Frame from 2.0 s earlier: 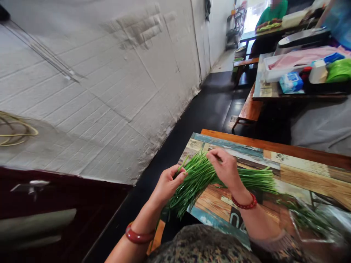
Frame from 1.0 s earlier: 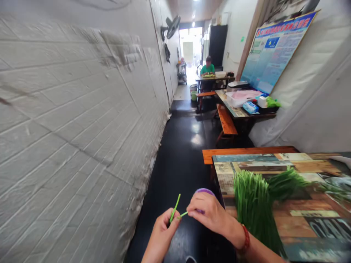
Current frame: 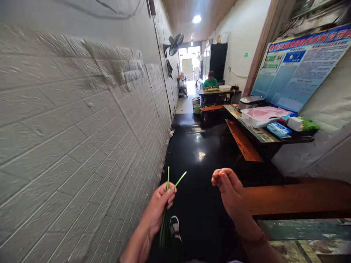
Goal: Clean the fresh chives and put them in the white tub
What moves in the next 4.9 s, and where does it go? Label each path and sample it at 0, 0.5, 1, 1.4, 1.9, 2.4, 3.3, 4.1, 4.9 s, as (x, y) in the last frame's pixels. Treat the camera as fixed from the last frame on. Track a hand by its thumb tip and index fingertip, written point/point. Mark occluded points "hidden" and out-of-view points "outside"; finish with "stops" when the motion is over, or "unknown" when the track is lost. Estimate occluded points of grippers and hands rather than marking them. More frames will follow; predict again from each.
small bunch of green chives: (167, 194) (176, 131) (184, 109) (182, 101) (178, 95) (183, 91) (180, 87) (181, 80) (182, 78)
left hand: (176, 188)/(175, 193) (177, 133)/(177, 136) (185, 110)/(184, 113) (184, 102)/(183, 104) (179, 95)/(179, 97) (183, 91)/(183, 93) (180, 87)/(180, 89) (180, 80)/(181, 81) (182, 77)/(182, 79)
right hand: (220, 174)/(216, 179) (180, 128)/(179, 131) (194, 100)/(193, 103) (185, 99)/(185, 101) (186, 89)/(185, 92) (184, 90)/(184, 90) (181, 85)/(181, 86) (182, 79)/(182, 80) (186, 74)/(185, 76)

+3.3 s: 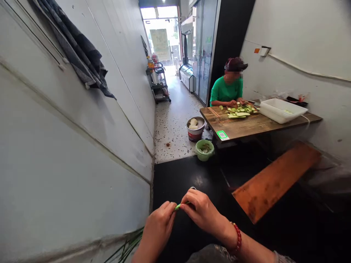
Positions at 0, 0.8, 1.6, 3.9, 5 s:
small bunch of green chives: (174, 210) (162, 103) (160, 81) (173, 62) (170, 59)
left hand: (174, 212)/(177, 219) (160, 105)/(161, 108) (159, 80)/(160, 84) (173, 62)/(173, 63) (170, 59)/(169, 60)
right hand: (182, 208)/(182, 211) (164, 99)/(165, 102) (170, 71)/(169, 75) unknown

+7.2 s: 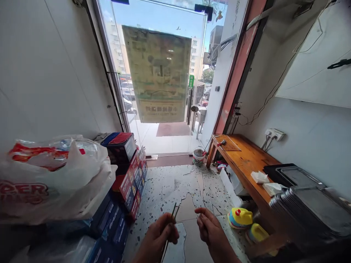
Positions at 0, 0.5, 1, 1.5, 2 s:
small bunch of green chives: (172, 218) (170, 154) (165, 137) (151, 139) (164, 128)
left hand: (173, 223)/(175, 228) (171, 152)/(170, 160) (165, 138)/(167, 140) (153, 136)/(155, 138) (164, 127)/(166, 129)

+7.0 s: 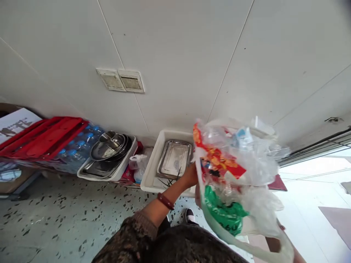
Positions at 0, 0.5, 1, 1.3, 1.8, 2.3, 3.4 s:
small bunch of green chives: (167, 183) (167, 183) (167, 183) (167, 183) (165, 198) (117, 212) (100, 197)
white plastic tub: (171, 162) (171, 162) (171, 162) (171, 162) (171, 162) (175, 164) (149, 170)
white plastic bag with red print, full of wrappers: hidden (229, 169) (229, 168) (227, 166) (226, 164) (216, 168) (216, 168)
rectangular steel tray: (175, 159) (175, 159) (175, 159) (175, 159) (175, 159) (175, 159) (153, 172)

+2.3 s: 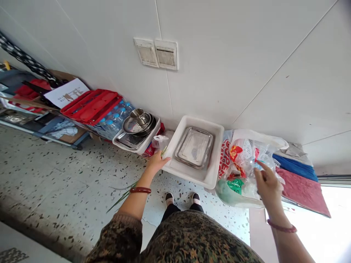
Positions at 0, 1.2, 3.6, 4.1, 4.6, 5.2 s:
small bunch of green chives: (140, 180) (128, 165) outside outside outside outside
white plastic tub: (194, 150) (169, 150) (104, 213) (106, 208) outside outside
rectangular steel tray: (195, 147) (171, 153) (197, 146) (197, 147) (197, 147) hidden
left hand: (170, 158)/(165, 156) (144, 165)/(144, 159) outside outside/(58, 262) outside outside
right hand: (254, 169)/(257, 162) (180, 148)/(183, 151) (198, 152)/(201, 153) unknown

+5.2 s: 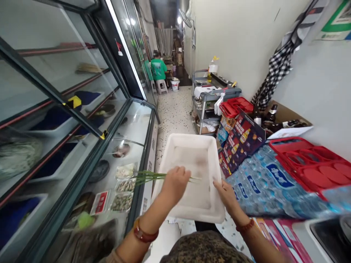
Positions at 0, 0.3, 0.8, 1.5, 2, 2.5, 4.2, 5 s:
small bunch of green chives: (159, 176) (190, 129) (173, 107) (171, 81) (169, 76) (175, 67) (181, 58) (176, 57)
white plastic tub: (191, 177) (186, 135) (173, 104) (170, 82) (169, 76) (175, 68) (181, 59) (176, 57)
left hand: (183, 177)/(186, 179) (195, 140)/(195, 142) (179, 113)/(180, 113) (163, 80)/(161, 82) (164, 78)/(163, 78) (171, 70)/(171, 70) (179, 58)/(179, 59) (176, 57)/(175, 57)
right hand: (213, 181)/(211, 184) (201, 133)/(201, 139) (184, 101)/(185, 105) (178, 80)/(179, 82) (179, 72)/(178, 75) (181, 64)/(181, 67) (187, 56)/(187, 57) (183, 54)/(183, 55)

